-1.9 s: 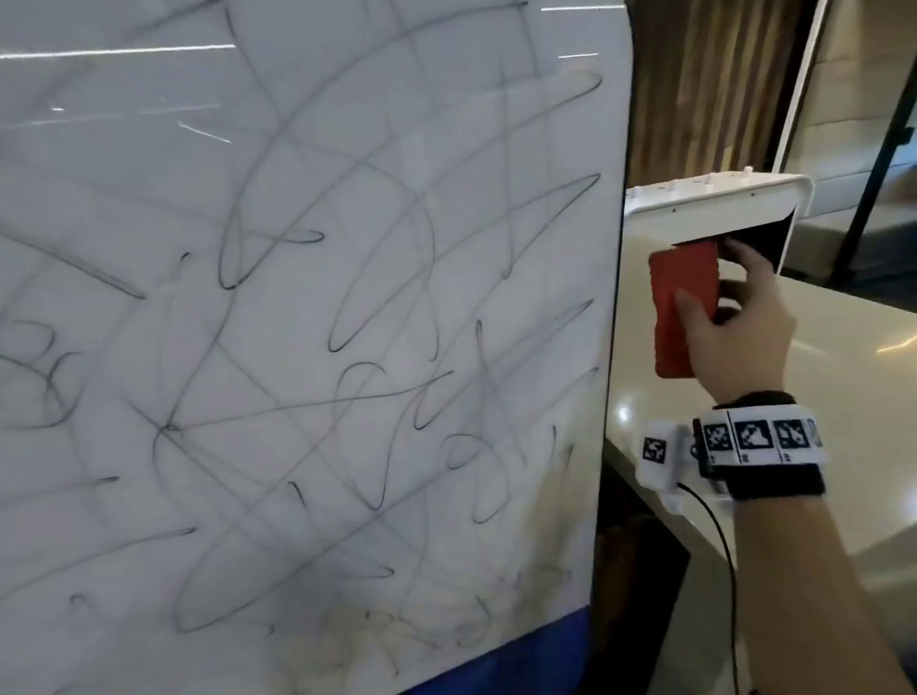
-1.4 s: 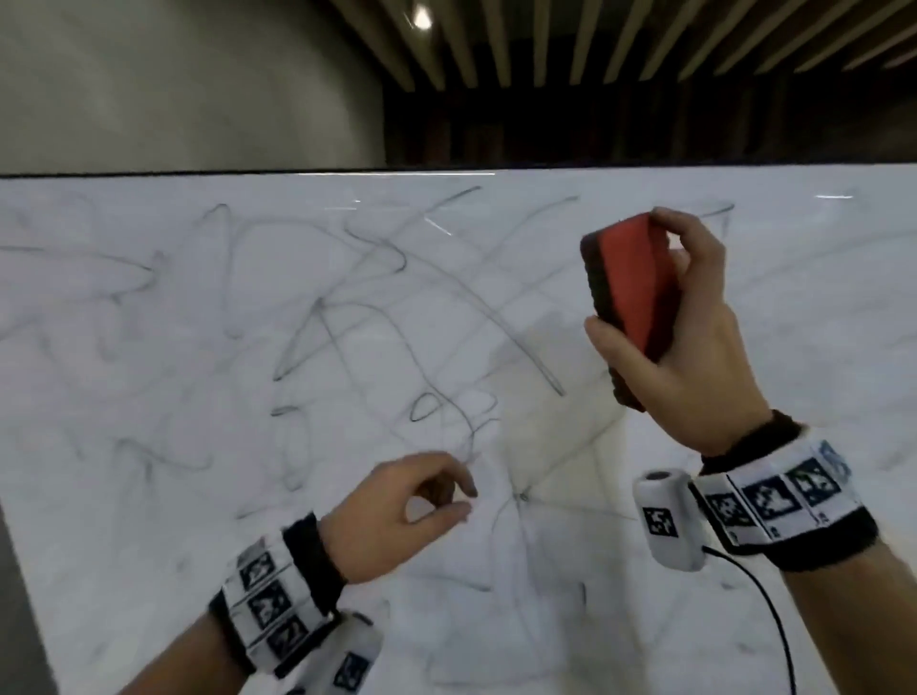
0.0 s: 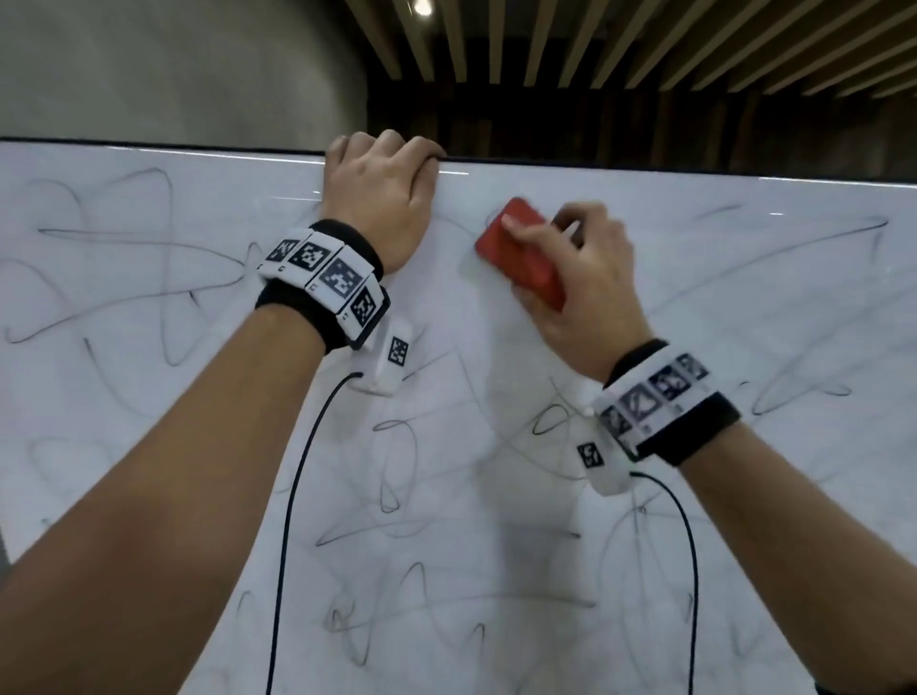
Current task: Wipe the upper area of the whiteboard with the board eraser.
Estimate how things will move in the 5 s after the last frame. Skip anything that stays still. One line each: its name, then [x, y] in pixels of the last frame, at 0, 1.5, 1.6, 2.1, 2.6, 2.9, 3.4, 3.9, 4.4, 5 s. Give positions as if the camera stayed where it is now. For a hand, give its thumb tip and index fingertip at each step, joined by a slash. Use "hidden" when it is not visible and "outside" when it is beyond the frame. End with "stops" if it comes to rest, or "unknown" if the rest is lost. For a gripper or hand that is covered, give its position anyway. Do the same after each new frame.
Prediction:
red board eraser: [527, 255] [521, 343] [667, 246] [578, 335] [622, 373] [760, 282] [845, 245] [847, 272] outside outside
left hand: [428, 156]/[436, 150] [424, 156]/[430, 144] [424, 154]/[431, 143] [439, 158]/[432, 151] [580, 216]/[537, 170] [600, 231]/[534, 168] [606, 234]/[535, 166] [607, 227]/[530, 166] [751, 239]/[728, 169] [760, 232]/[724, 172]
right hand: [519, 284]/[517, 227] [515, 353]/[513, 305] [639, 266]/[678, 206] [562, 354]/[567, 305] [616, 391]/[615, 344] [722, 301]/[769, 250] [796, 260]/[848, 213] [807, 285]/[866, 231] outside outside

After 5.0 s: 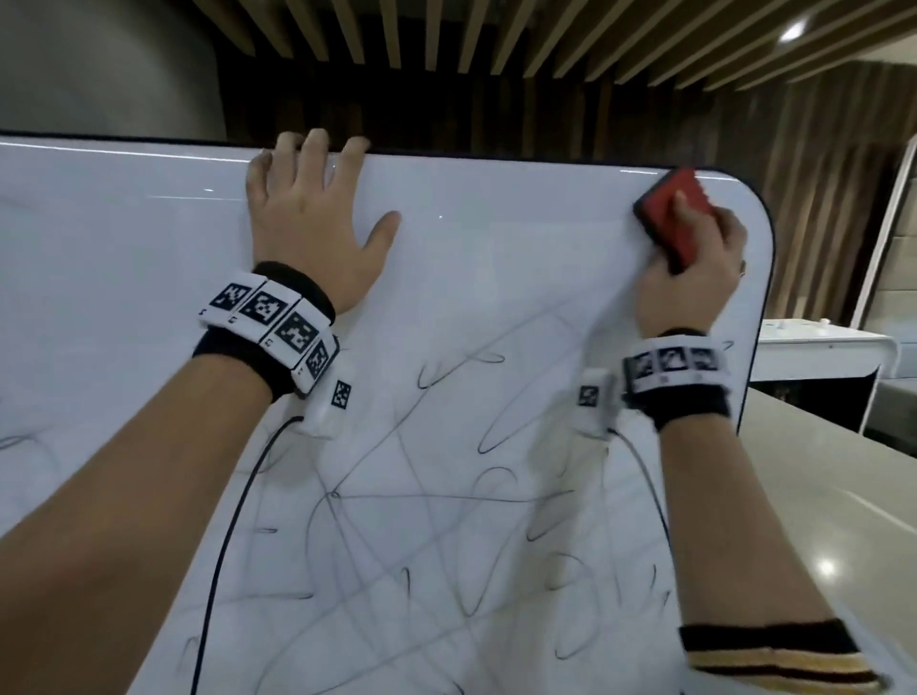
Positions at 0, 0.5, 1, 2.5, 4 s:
red board eraser: [679, 218] [662, 218] [650, 237] [566, 318] [564, 363]
left hand: [385, 209]/[349, 146] [383, 205]/[348, 144] [391, 212]/[350, 148] [492, 242]/[439, 153] [491, 253]/[438, 148]
right hand: [660, 262]/[670, 210] [648, 265]/[654, 212] [627, 279]/[627, 232] [556, 357]/[536, 315] [551, 396]/[536, 373]

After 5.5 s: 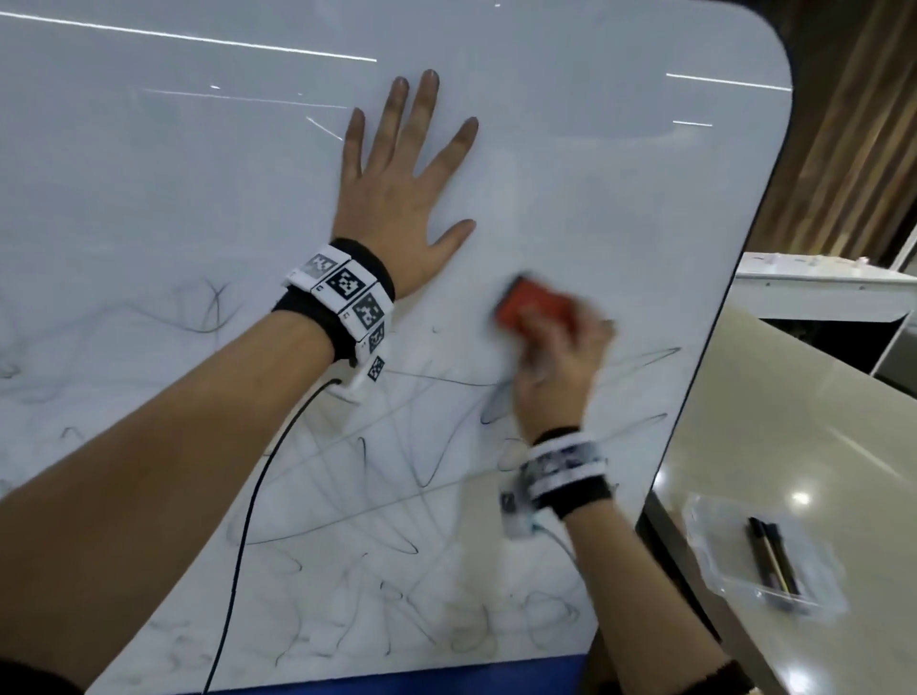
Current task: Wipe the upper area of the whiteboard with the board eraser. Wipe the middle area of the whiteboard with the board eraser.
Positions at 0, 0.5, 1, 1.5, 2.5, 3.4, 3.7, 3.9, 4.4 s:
red board eraser: [549, 317] [516, 325] [603, 319] [674, 332] [667, 393] [383, 388] [479, 203] [293, 317] [227, 256]
left hand: [470, 218]/[467, 119] [475, 218]/[468, 119] [478, 220]/[469, 123] [477, 250]/[478, 162] [473, 264]/[471, 193] [211, 296]/[141, 216] [69, 260]/[35, 194] [69, 268]/[59, 202] [55, 276]/[55, 212]
right hand: [535, 348]/[528, 314] [507, 355]/[497, 322] [572, 356]/[591, 317] [641, 360]/[674, 322] [636, 412]/[668, 382] [387, 414]/[359, 388] [464, 245]/[479, 186] [305, 339]/[272, 310] [247, 281]/[202, 250]

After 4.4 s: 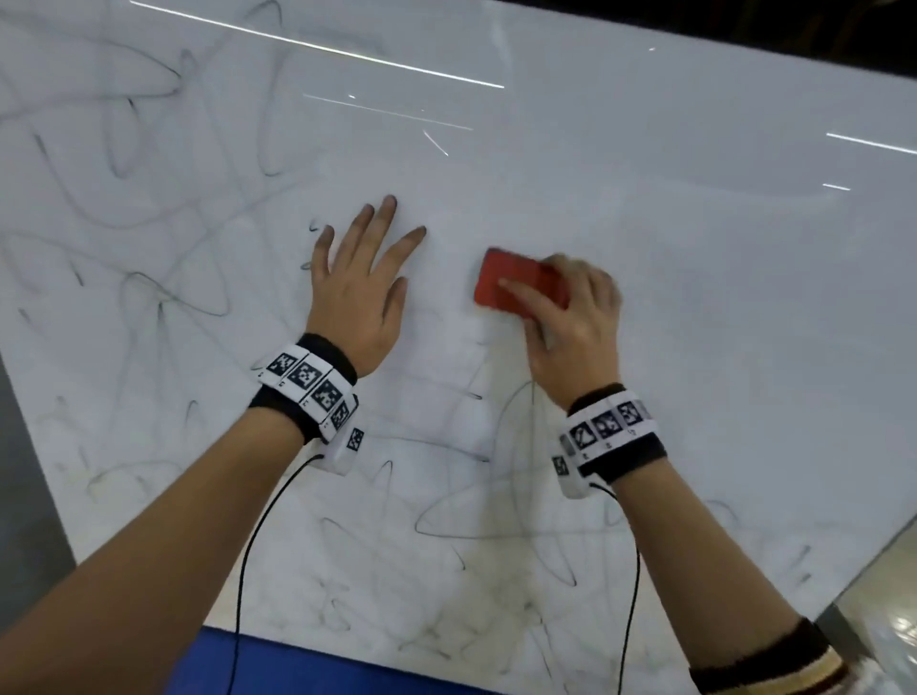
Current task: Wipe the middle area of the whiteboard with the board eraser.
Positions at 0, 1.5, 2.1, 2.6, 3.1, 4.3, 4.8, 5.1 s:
red board eraser: [533, 285] [455, 422] [511, 419] [465, 443] [505, 458] [499, 504] [453, 542] [525, 462]
left hand: [396, 279]/[413, 228] [369, 323]/[411, 259] [354, 338]/[411, 261] [360, 339]/[413, 259] [409, 387]/[468, 325] [442, 387]/[468, 328] stops
right hand: [539, 309]/[517, 278] [469, 437]/[441, 419] [514, 443]/[497, 420] [458, 472]/[451, 452] [485, 475]/[492, 451] [513, 521]/[493, 508] [461, 549]/[437, 547] [537, 480]/[511, 466]

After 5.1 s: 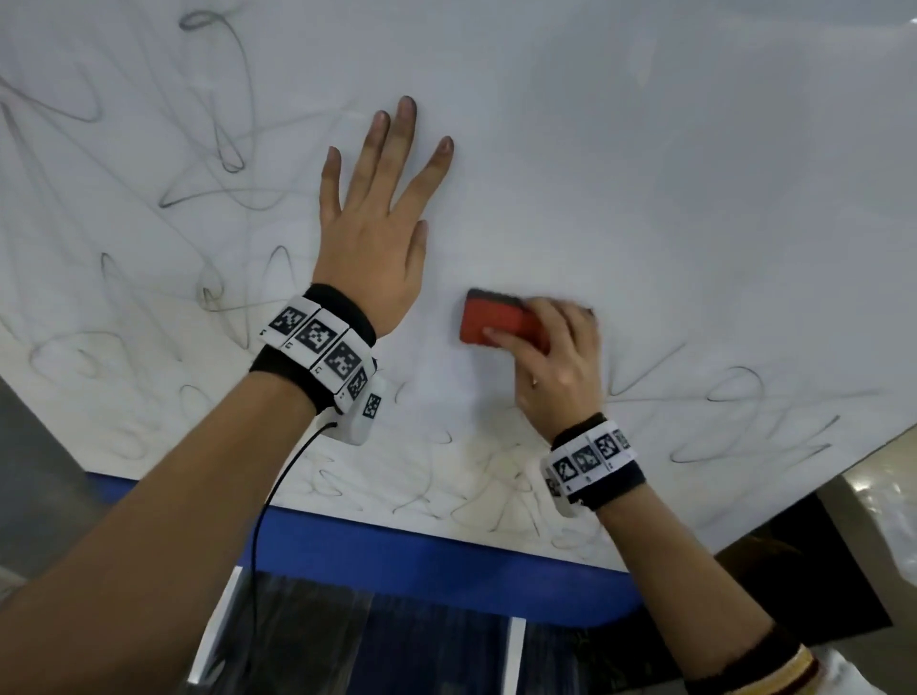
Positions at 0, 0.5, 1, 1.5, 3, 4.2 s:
red board eraser: [519, 324] [435, 406] [513, 380] [744, 326] [594, 406] [738, 366]
left hand: [409, 222]/[437, 139] [414, 226]/[443, 141] [437, 218]/[441, 144] [464, 239]/[454, 157] [591, 298]/[557, 219] [617, 317]/[555, 226]
right hand: [532, 344]/[501, 328] [438, 426]/[420, 424] [515, 400]/[491, 388] [717, 357]/[726, 321] [588, 435]/[574, 405] [709, 394]/[729, 366]

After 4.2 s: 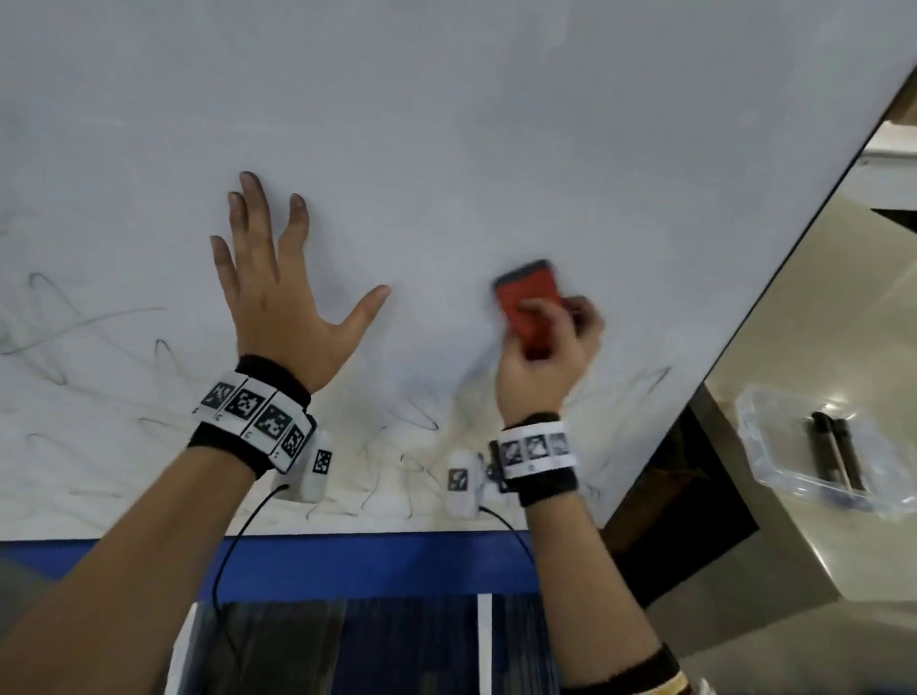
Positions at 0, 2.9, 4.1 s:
red board eraser: [536, 308] [576, 484] [514, 457]
left hand: [383, 282]/[291, 201] [450, 350]/[402, 288] [443, 362]/[402, 298]
right hand: [520, 342]/[525, 311] [582, 480]/[601, 491] [516, 447]/[542, 453]

